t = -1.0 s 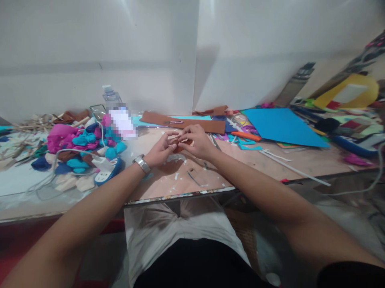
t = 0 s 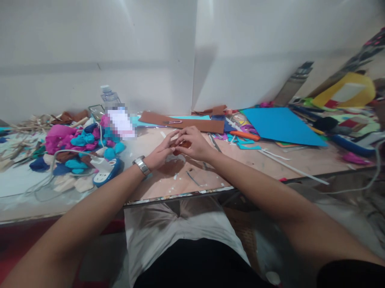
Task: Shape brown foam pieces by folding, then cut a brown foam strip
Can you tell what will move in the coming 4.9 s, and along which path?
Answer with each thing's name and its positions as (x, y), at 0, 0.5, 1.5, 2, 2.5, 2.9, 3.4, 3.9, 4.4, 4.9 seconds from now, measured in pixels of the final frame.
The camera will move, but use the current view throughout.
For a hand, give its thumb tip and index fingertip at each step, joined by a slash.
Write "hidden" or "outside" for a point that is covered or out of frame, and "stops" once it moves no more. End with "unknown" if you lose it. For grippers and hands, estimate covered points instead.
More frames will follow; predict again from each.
left hand: (178, 149)/(181, 131) (179, 148)/(178, 132) (177, 141)/(178, 139) (177, 143)/(179, 138) (178, 144)/(179, 139) (178, 144)/(180, 139) (178, 142)/(181, 141) (179, 144)/(183, 147) (181, 151)/(181, 143) (178, 145)/(178, 137)
right hand: (175, 148)/(176, 145) (176, 145)/(178, 143) (177, 143)/(180, 143) stops

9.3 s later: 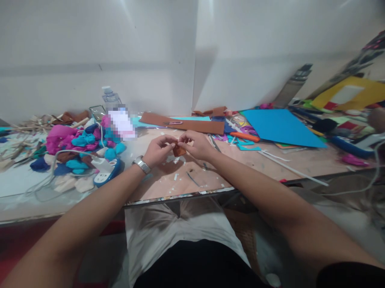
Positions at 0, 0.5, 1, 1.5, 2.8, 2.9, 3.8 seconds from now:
small folded brown foam piece: (179, 150) (179, 150) (175, 149) (173, 146) (175, 147) (176, 147) (178, 141)
left hand: (176, 144)/(176, 142) (176, 145)/(176, 141) (178, 145)/(177, 134) (180, 152)/(181, 140) (182, 151)/(181, 152) (182, 151)/(181, 153) (180, 147)/(179, 151)
right hand: (178, 143)/(180, 144) (177, 143)/(180, 145) (177, 149)/(171, 143) (178, 144)/(176, 143) (180, 144)/(179, 145) (180, 145)/(179, 147) unknown

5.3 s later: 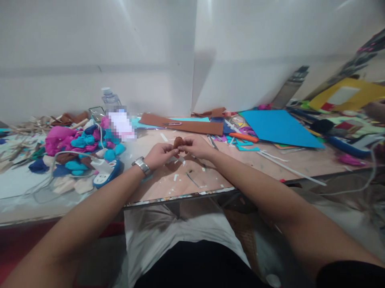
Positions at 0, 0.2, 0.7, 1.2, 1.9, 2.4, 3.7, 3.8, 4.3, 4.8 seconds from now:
small folded brown foam piece: (178, 142) (179, 142) (174, 140) (175, 141) (175, 141) (176, 140) (180, 143) (180, 144) (179, 154) (180, 153)
right hand: (178, 148)/(180, 151) (177, 149)/(181, 150) (181, 147)/(176, 146) (179, 147)/(178, 148) (179, 148)/(177, 148) (177, 147)/(180, 147) (179, 151)/(175, 140) (178, 151)/(176, 141) (177, 151)/(180, 152) (177, 147)/(181, 146)

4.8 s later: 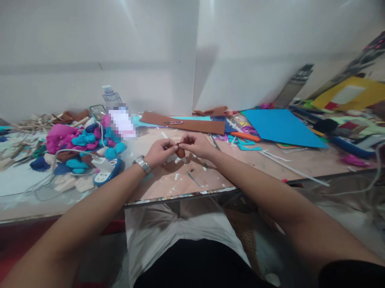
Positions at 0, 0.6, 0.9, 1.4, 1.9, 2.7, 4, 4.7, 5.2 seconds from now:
small folded brown foam piece: (180, 152) (178, 152) (177, 150) (178, 151) (179, 152) (180, 152) (175, 148) (172, 145) (171, 143)
left hand: (179, 146)/(176, 150) (179, 143)/(176, 150) (178, 142)/(175, 148) (179, 143)/(176, 148) (180, 145)/(178, 150) (180, 146)/(178, 149) (182, 156)/(177, 142) (181, 149)/(175, 142) (181, 147)/(176, 142)

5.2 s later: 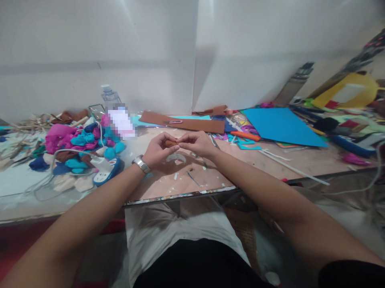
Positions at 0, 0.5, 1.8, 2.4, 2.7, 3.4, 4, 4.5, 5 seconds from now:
small folded brown foam piece: (171, 142) (171, 143) (171, 142) (170, 142) (169, 142) (168, 139) (176, 144) (179, 143) (180, 143)
left hand: (181, 147)/(176, 142) (180, 146)/(176, 142) (179, 146)/(177, 139) (178, 145)/(177, 141) (179, 146)/(174, 135) (177, 144)/(175, 136) (182, 153)/(179, 132) (181, 151)/(180, 135) (178, 149)/(178, 138)

